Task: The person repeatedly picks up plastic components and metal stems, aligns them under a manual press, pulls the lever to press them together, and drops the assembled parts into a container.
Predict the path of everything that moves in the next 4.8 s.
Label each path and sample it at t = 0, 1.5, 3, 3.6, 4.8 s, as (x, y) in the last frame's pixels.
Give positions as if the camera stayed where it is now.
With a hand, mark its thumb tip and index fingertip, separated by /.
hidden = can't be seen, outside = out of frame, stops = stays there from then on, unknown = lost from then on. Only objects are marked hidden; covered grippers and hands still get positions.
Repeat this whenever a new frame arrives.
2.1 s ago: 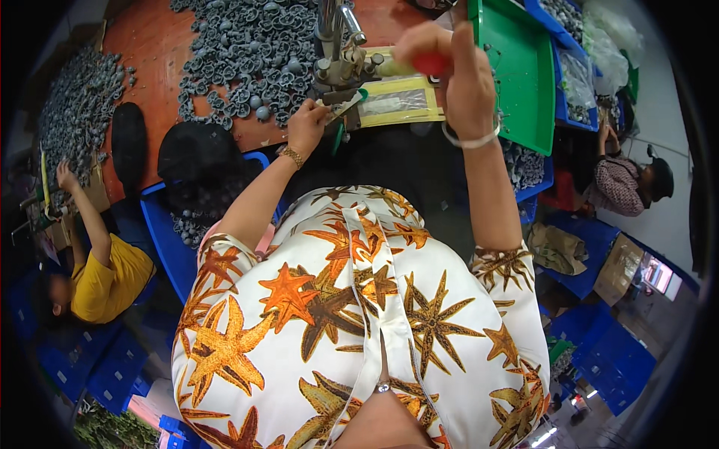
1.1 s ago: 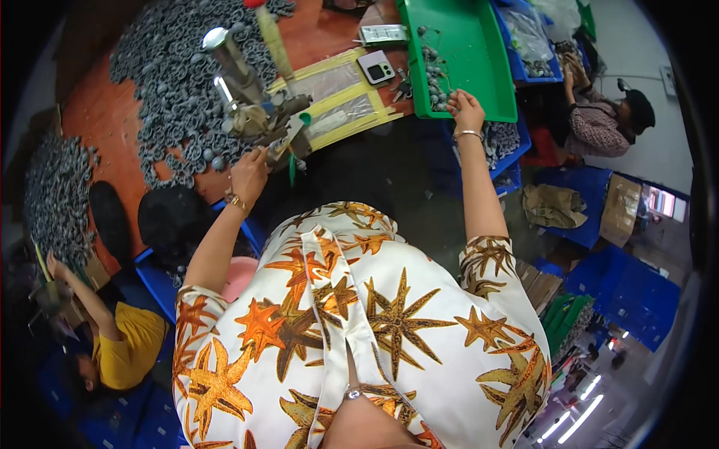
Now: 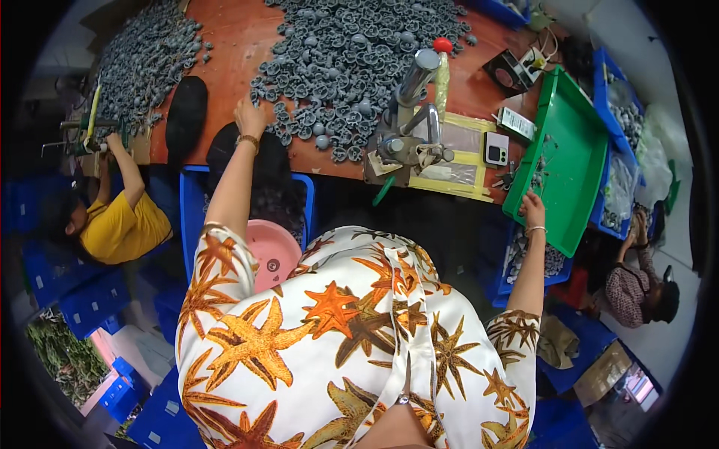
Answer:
gray plastic component: (254, 101) (378, 148) (362, 148) (363, 154) (380, 152)
metal stem with gray ball end: (525, 200) (429, 212) (381, 166) (379, 169) (392, 158)
left hand: (261, 104)/(246, 97) (394, 167)/(391, 161) (365, 157)/(365, 146) (368, 165)/(374, 153) (386, 159)/(380, 151)
right hand: (525, 194)/(525, 190) (451, 210)/(445, 212) (392, 179)/(391, 188) (393, 182)/(393, 187) (392, 162)/(395, 165)

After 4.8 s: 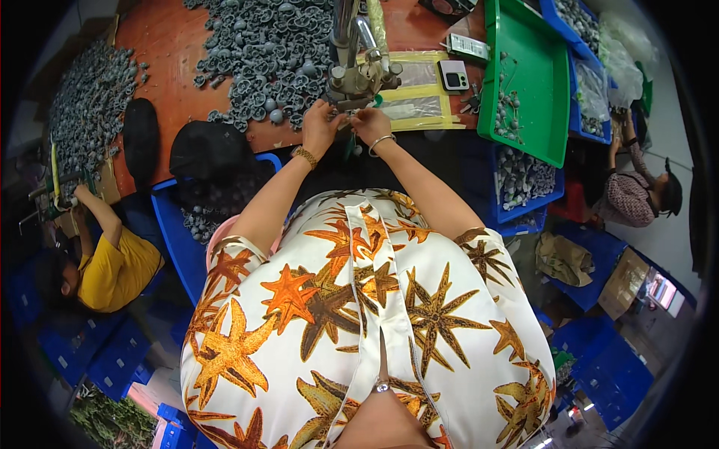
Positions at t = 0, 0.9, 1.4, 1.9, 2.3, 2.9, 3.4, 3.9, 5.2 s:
press lever with red knob: (375, 16) (413, 90) (406, 120) (354, 26) stops
gray plastic component: (336, 111) (339, 113) (325, 135) (116, 157) hidden hidden hidden hidden hidden
metal stem with gray ball end: (351, 113) (349, 114) (329, 136) (116, 157) hidden hidden hidden hidden hidden
gray plastic component: hidden hidden hidden hidden (201, 78) (185, 106) (293, 120) (316, 108) (304, 128)
metal stem with gray ball end: hidden hidden hidden hidden (525, 125) (524, 97) (450, 121) (402, 130) (329, 137)
left hand: (344, 116)/(337, 110) (346, 118)/(338, 113) (334, 133)/(333, 141) (121, 146)/(124, 143) (197, 88)/(187, 80) (188, 99)/(186, 97) (302, 121)/(302, 124) (339, 124)/(329, 111) (296, 125)/(304, 124)
right hand: (353, 117)/(357, 120) (439, 92)/(422, 96) (432, 160)/(429, 146) (513, 116)/(514, 104) (521, 114)/(521, 117) (537, 101)/(535, 98) (462, 129)/(454, 122) (428, 135)/(423, 132) (343, 147)/(352, 149)

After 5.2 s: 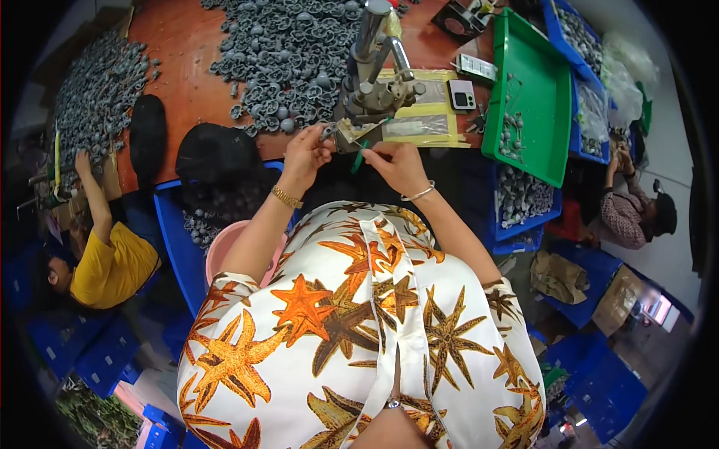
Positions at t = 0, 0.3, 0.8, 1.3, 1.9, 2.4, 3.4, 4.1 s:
press lever with red knob: (392, 25) (392, 25) (392, 25) (392, 25) (392, 25) (391, 82) (388, 151) (370, 48)
gray plastic component: (328, 132) (345, 129) (363, 136) (310, 148) (357, 140) (356, 125) (333, 142) (164, 152)
metal stem with gray ball end: (354, 144) (359, 143) (377, 156) (371, 162) (372, 151) (367, 133) (335, 145) (163, 153)
left hand: (320, 128)/(328, 128) (343, 129)/(349, 133) (372, 145)/(376, 137) (308, 141)/(318, 137) (359, 144)/(355, 138) (359, 128)/(356, 123) (337, 144)/(334, 148) (160, 153)/(161, 147)
right hand: (368, 155)/(375, 158) (366, 153)/(375, 158) (381, 149)/(380, 157) (379, 151)/(376, 149) (367, 140)/(368, 142) (371, 131)/(373, 135) (449, 167)/(439, 168) (524, 113)/(525, 108)

